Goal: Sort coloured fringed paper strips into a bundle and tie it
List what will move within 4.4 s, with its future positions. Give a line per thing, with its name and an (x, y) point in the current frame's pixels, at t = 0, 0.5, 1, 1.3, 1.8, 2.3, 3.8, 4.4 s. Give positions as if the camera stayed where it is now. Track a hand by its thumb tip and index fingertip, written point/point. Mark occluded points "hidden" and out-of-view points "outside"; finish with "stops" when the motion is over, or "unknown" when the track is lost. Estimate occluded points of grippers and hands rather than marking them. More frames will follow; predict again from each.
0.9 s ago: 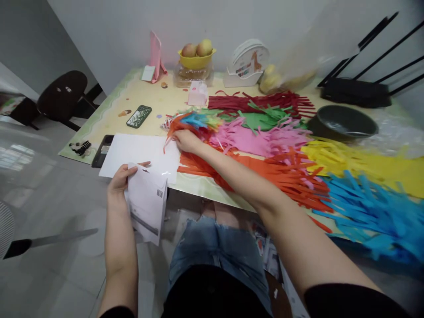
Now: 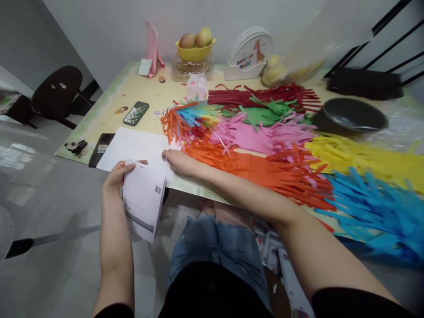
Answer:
white packaging pouch with tassel garland picture: (143, 200) (147, 195) (194, 198) (201, 202) (157, 190) (152, 160) (150, 153) (153, 154)
white sticker sheet: (138, 152) (140, 165) stops
multicoloured fringed paper bundle: (189, 119) (189, 119) (189, 119) (189, 119) (189, 119) (194, 113) (207, 170) (202, 167)
left hand: (137, 165)/(143, 165) (135, 160)/(135, 162) (159, 165)/(159, 169) (175, 173)/(173, 176) (101, 186)/(108, 165) (147, 176)/(133, 164) (168, 165)/(169, 157) (164, 161)/(162, 156)
right hand: (172, 162)/(162, 161) (187, 142)/(188, 128) (198, 174)/(206, 143) (203, 172)/(212, 139) (206, 215)/(187, 192) (161, 129)/(158, 108) (188, 163)/(179, 159) (184, 179)/(175, 175)

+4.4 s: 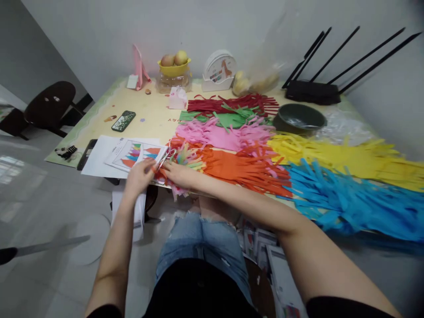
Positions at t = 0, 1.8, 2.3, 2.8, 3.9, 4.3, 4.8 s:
white packaging pouch with tassel garland picture: (137, 155) (133, 170) (141, 169) (161, 169) (197, 191) (204, 204) (200, 205)
multicoloured fringed paper bundle: (180, 165) (172, 183) (184, 182) hidden (193, 159) (206, 179) (204, 182)
left hand: (147, 161)/(146, 157) (105, 163)/(111, 154) (111, 162)/(122, 151) (135, 168)/(137, 160) (196, 203)/(185, 190) (197, 216)/(189, 211) (198, 217)/(190, 209)
right hand: (165, 177)/(158, 173) (152, 191)/(144, 188) (159, 197)/(153, 190) (151, 185)/(150, 179) (205, 194)/(209, 178) (271, 180)/(255, 142) (213, 172)/(210, 177)

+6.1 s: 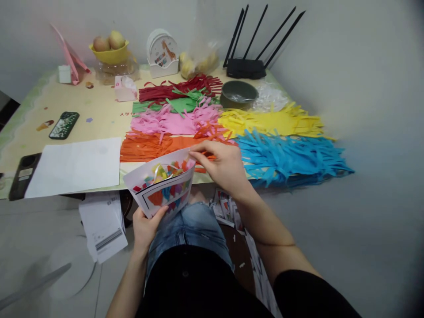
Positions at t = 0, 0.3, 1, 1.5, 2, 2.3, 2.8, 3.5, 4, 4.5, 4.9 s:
white packaging pouch with tassel garland picture: (164, 189) (159, 191) (172, 201) (173, 204) (177, 211) (178, 210) (179, 211) (182, 211) (183, 214) stops
left hand: (167, 206)/(159, 207) (161, 206)/(155, 206) (162, 201)/(157, 198) (153, 190)/(134, 176) (150, 189)/(146, 189) (151, 188)/(140, 176) (157, 188)/(153, 178) (167, 188)/(170, 183) (169, 185)/(172, 183) (168, 187)/(170, 184) (163, 188)/(164, 182)
right hand: (190, 153)/(190, 155) (178, 159)/(180, 163) (189, 156)/(183, 158) (191, 177)/(194, 166) (195, 179)/(197, 177) (196, 178)/(195, 166) (193, 180)/(190, 174) (191, 182)/(184, 181) (192, 181)/(184, 180) (197, 182)/(189, 181) (198, 180)/(190, 178)

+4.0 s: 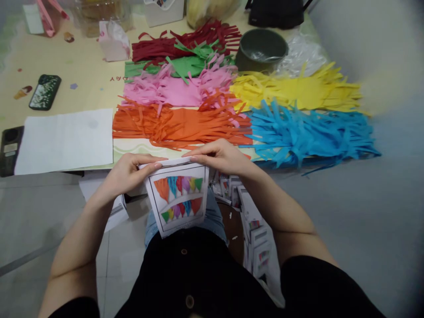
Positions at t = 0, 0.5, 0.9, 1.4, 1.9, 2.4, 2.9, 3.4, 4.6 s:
white packaging pouch with tassel garland picture: (178, 197) (181, 198) (181, 197) (179, 198) (179, 199) (179, 198) (178, 200) (170, 201) (103, 202)
left hand: (163, 166)/(167, 163) (162, 168)/(165, 164) (157, 169)/(158, 162) (155, 170)/(157, 163) (157, 165)/(159, 162) (156, 165)/(160, 162) (154, 171)/(159, 168) (160, 178)/(160, 169) (103, 178)/(109, 178)
right hand: (190, 161)/(181, 159) (195, 163)/(187, 160) (197, 160)/(188, 157) (193, 160)/(185, 158) (194, 162)/(185, 162) (193, 161)/(185, 161) (194, 166)/(185, 167) (180, 172)/(171, 167) (105, 151)/(92, 145)

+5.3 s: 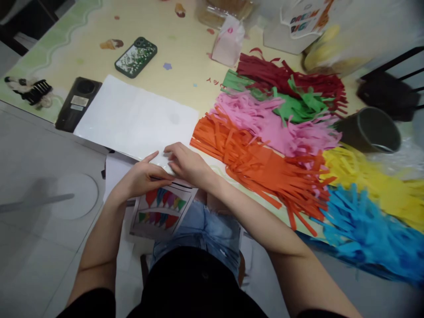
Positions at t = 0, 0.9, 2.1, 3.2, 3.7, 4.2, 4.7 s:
white packaging pouch with tassel garland picture: (161, 208) (161, 211) (251, 269) (280, 292) (285, 298) (284, 256) (289, 222)
left hand: (170, 182)/(174, 184) (172, 185)/(175, 187) (258, 230)/(251, 219) (274, 244)/(282, 244) (281, 250)/(287, 243) (276, 239)/(253, 202) (281, 236)/(257, 200)
right hand: (174, 160)/(163, 152) (170, 161)/(159, 157) (290, 258)/(303, 234) (294, 248)/(286, 246) (306, 256)/(296, 248) (361, 267)/(334, 225) (323, 256)/(305, 219)

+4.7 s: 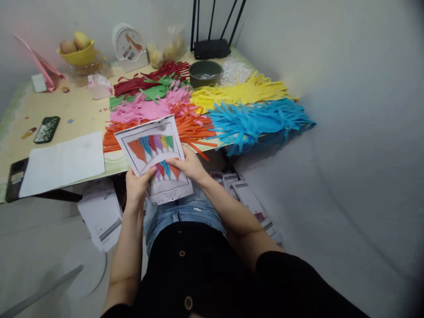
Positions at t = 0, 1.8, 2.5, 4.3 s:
orange fringed paper sheet: (182, 129) (182, 129) (151, 123) hidden
left hand: (158, 169)/(146, 161) (141, 148)/(136, 147) (139, 143)/(141, 143) unknown
right hand: (164, 162)/(168, 152) (230, 181)/(225, 184) (169, 140)/(169, 142) (154, 127)/(150, 125)

